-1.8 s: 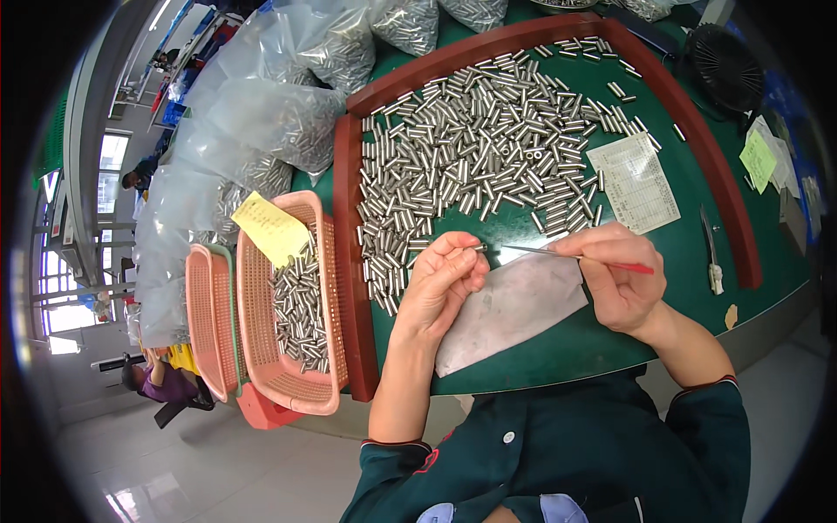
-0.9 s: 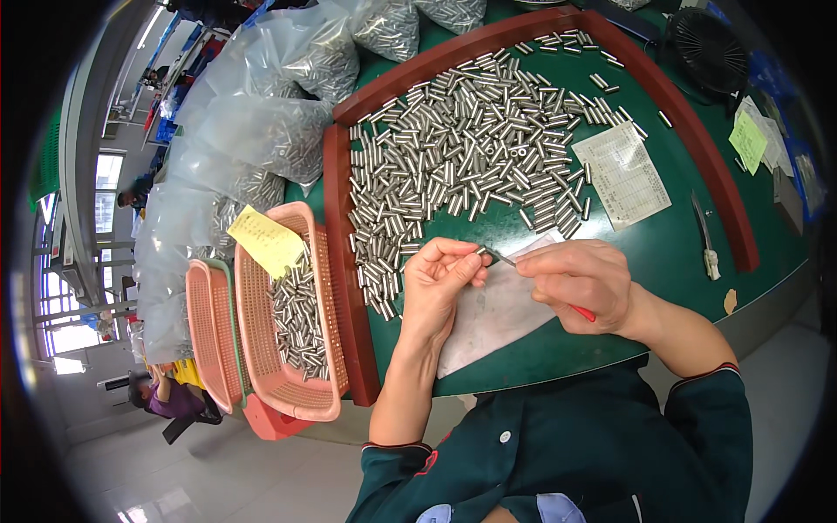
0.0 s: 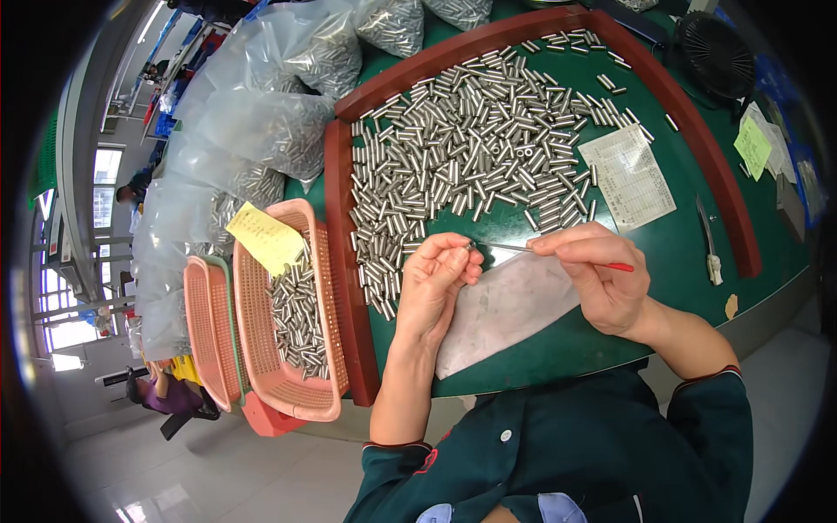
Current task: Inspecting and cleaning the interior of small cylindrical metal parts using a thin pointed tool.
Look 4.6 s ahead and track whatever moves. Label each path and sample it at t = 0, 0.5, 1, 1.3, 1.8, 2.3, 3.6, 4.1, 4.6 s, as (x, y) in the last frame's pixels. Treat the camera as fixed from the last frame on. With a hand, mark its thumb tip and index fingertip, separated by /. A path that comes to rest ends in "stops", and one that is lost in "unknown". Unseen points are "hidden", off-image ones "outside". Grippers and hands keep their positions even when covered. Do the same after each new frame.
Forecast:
thin red-handled pointed tool: (555, 255) (550, 261) (540, 281) (550, 277) (557, 275) (557, 282) (560, 261) (570, 245) (580, 219)
small metal cylinder: (468, 246) (474, 250) (473, 248) (477, 251) (479, 253) (482, 254) (496, 298) (416, 431) (430, 413)
left hand: (456, 249)/(461, 242) (466, 254)/(467, 247) (469, 256)/(468, 246) (468, 258)/(466, 247) (466, 254)/(466, 247) (469, 256)/(467, 250) (482, 295)/(481, 283) (403, 438)/(408, 426) (422, 419)/(429, 421)
right hand: (555, 258)/(555, 252) (548, 261)/(545, 257) (530, 289)/(532, 281) (538, 292)/(546, 272) (548, 286)/(552, 273) (548, 284)/(552, 279) (543, 257)/(550, 256) (573, 240)/(566, 233) (590, 213)/(584, 201)

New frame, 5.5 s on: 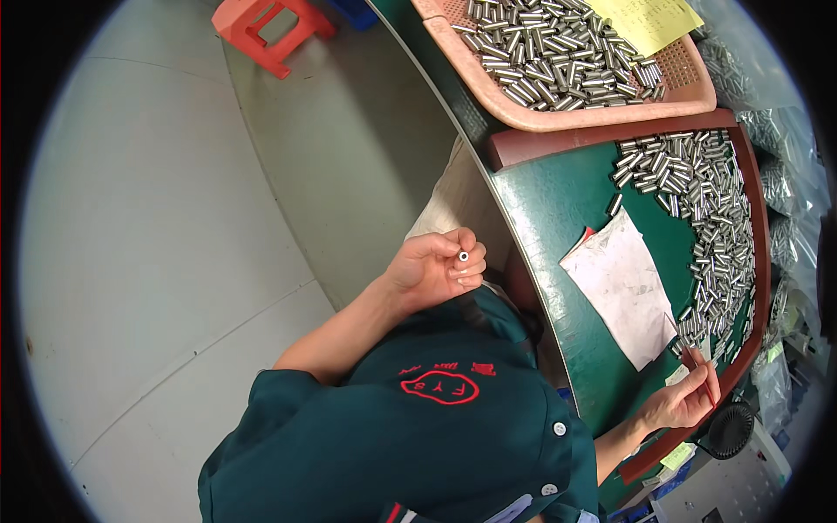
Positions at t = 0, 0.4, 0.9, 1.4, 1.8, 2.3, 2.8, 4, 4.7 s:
thin red-handled pointed tool: (690, 363) (691, 363) (680, 365) (678, 365) (680, 366) (680, 366) (681, 367) (686, 386) (689, 382)
small metal cylinder: (463, 256) (506, 284) (699, 297) (689, 277) hidden hidden hidden hidden hidden
small metal cylinder: hidden hidden hidden hidden hidden hidden hidden (686, 273) (668, 288)
left hand: (452, 251)/(446, 257) (496, 290)/(503, 280) (703, 300)/(712, 274) (689, 273)/(698, 268) (705, 230)/(731, 220) (678, 168)/(688, 169) (645, 193)/(650, 191) (690, 267)/(692, 264) (667, 284)/(673, 278)

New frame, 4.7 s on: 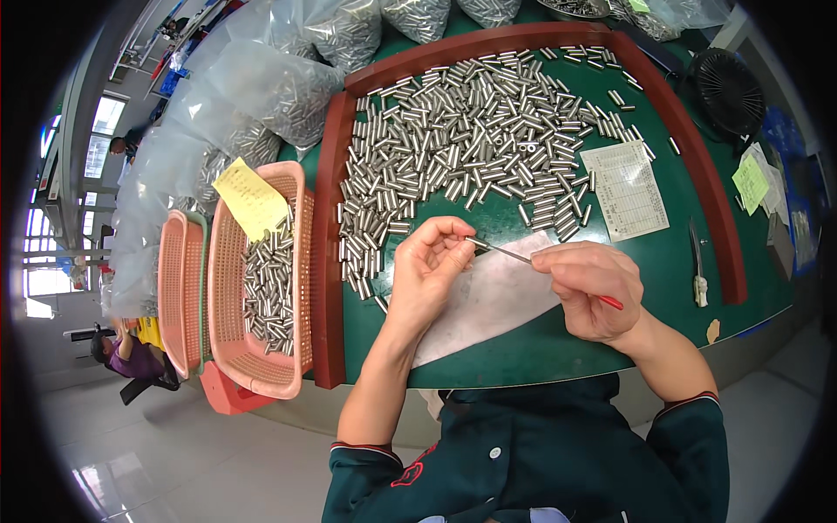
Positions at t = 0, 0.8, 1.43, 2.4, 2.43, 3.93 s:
thin red-handled pointed tool: (555, 275) (572, 264) (583, 268) (537, 277) (538, 275) (521, 269)
small metal cylinder: (476, 243) (485, 225) (500, 219) (486, 231) (486, 229) (470, 215)
left hand: (469, 246)/(468, 233) (464, 245)/(460, 213) (496, 286)/(516, 262) (476, 236)/(474, 241) (476, 236)/(473, 241) (461, 220)/(474, 220)
right hand: (538, 276)/(552, 268) (557, 270)/(569, 261) (564, 274)/(578, 263) (515, 286)/(530, 270) (517, 285)/(531, 268) (521, 287)/(518, 280)

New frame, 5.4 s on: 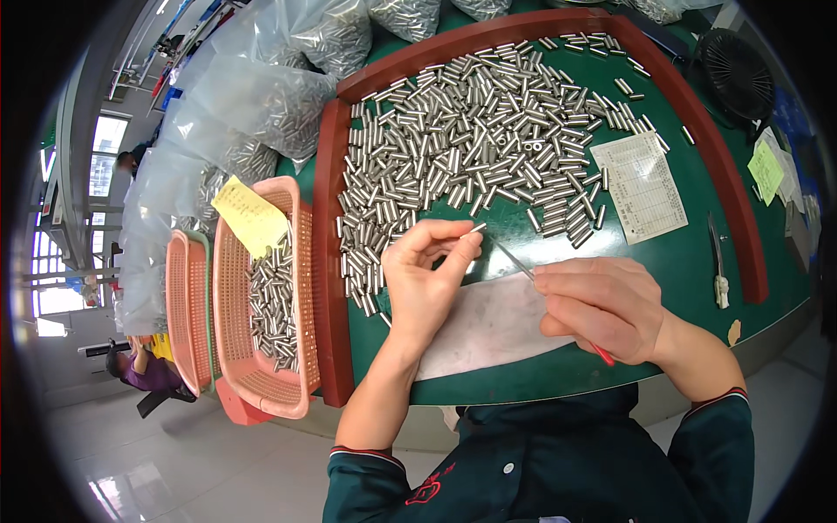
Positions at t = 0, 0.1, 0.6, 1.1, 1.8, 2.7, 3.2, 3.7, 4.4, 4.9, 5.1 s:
thin red-handled pointed tool: (551, 295) (552, 286) (556, 276) (550, 276) (579, 283) (572, 282) (575, 276) (574, 273) (560, 284) (570, 314) (569, 291)
small metal cylinder: (477, 229) (470, 227) (490, 239) (483, 236) (480, 237) (484, 241) (484, 239) (479, 237) (480, 239) (456, 216) (453, 220)
left hand: (472, 240)/(468, 230) (466, 236)/(460, 225) (481, 247)/(476, 234) (482, 246)/(477, 236) (465, 239)/(472, 228) (474, 243)/(476, 231) (472, 243)/(477, 233) (456, 225)/(478, 235) (461, 227)/(478, 237) (447, 221)/(447, 213) (434, 217)/(445, 210)
right hand: (537, 320)/(550, 303) (539, 315)/(553, 297) (534, 287)/(545, 272) (536, 285)/(539, 273) (572, 291)/(580, 285) (560, 284)/(567, 281) (568, 278)/(574, 274) (558, 281)/(570, 282) (550, 287)/(553, 292) (548, 317)/(559, 320) (549, 294)/(557, 295)

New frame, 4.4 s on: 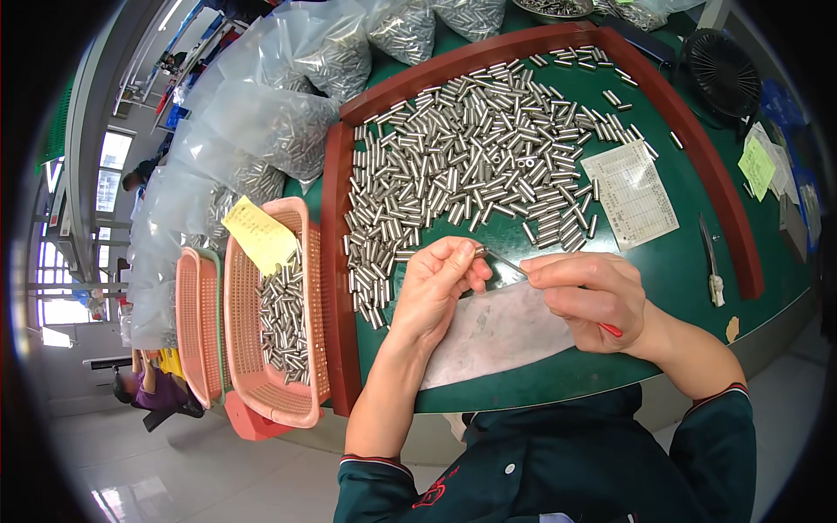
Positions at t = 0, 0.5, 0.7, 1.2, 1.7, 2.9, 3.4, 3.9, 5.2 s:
thin red-handled pointed tool: (553, 290) (562, 318) (562, 296) (561, 315) (550, 310) (553, 298) (557, 298) (571, 266) (577, 246)
small metal cylinder: (479, 252) (456, 231) (453, 235) (440, 240) (444, 239) (437, 274) (431, 330) (373, 429) (400, 437)
left hand: (461, 241)/(477, 250) (448, 236)/(447, 229) (435, 232)/(445, 226) (426, 229)/(446, 240) (438, 233)/(449, 247) (424, 276)/(420, 261) (423, 333)/(416, 334) (358, 428)/(369, 428) (387, 432)/(393, 430)
right hand: (544, 294)/(546, 297) (544, 322)/(552, 323) (543, 301)/(549, 300) (541, 314)/(541, 314) (536, 312)/(529, 309) (529, 298)/(531, 295) (534, 292)/(537, 288) (582, 258)/(570, 242) (580, 237)/(575, 228)

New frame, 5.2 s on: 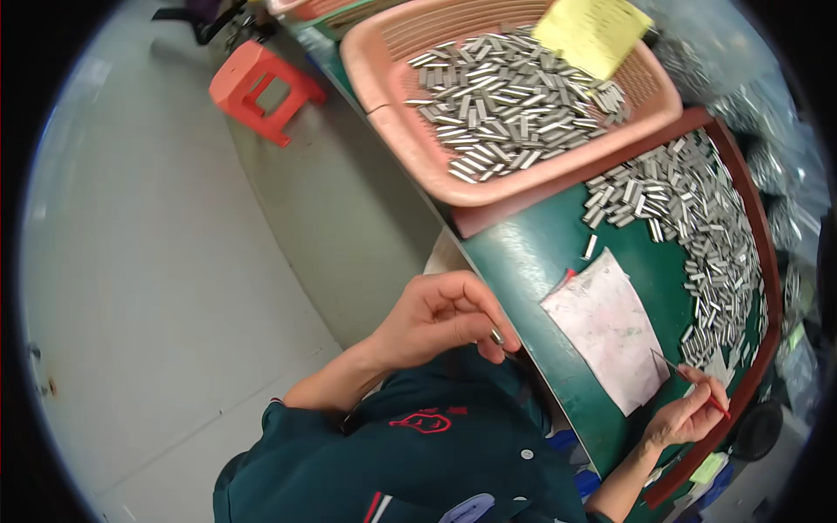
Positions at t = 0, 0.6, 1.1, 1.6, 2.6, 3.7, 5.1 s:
thin red-handled pointed tool: (694, 384) (677, 390) (679, 391) (677, 391) (682, 391) (681, 391) (680, 400)
small metal cylinder: (496, 336) (667, 295) (590, 37) hidden hidden hidden hidden
small metal cylinder: hidden hidden hidden hidden (625, 302) (638, 330) (656, 333)
left hand: (487, 315)/(495, 320) (670, 298)/(682, 289) (587, 50)/(600, 3) (640, 230)/(646, 230) (602, 293)/(626, 298) (635, 325)/(642, 323) (653, 323)/(658, 320)
right hand: (704, 387)/(704, 378) (673, 373)/(685, 380) (675, 374)/(687, 381) (672, 373)/(684, 380) (677, 371)/(688, 381) (678, 371)/(688, 381) (673, 383)/(689, 389)

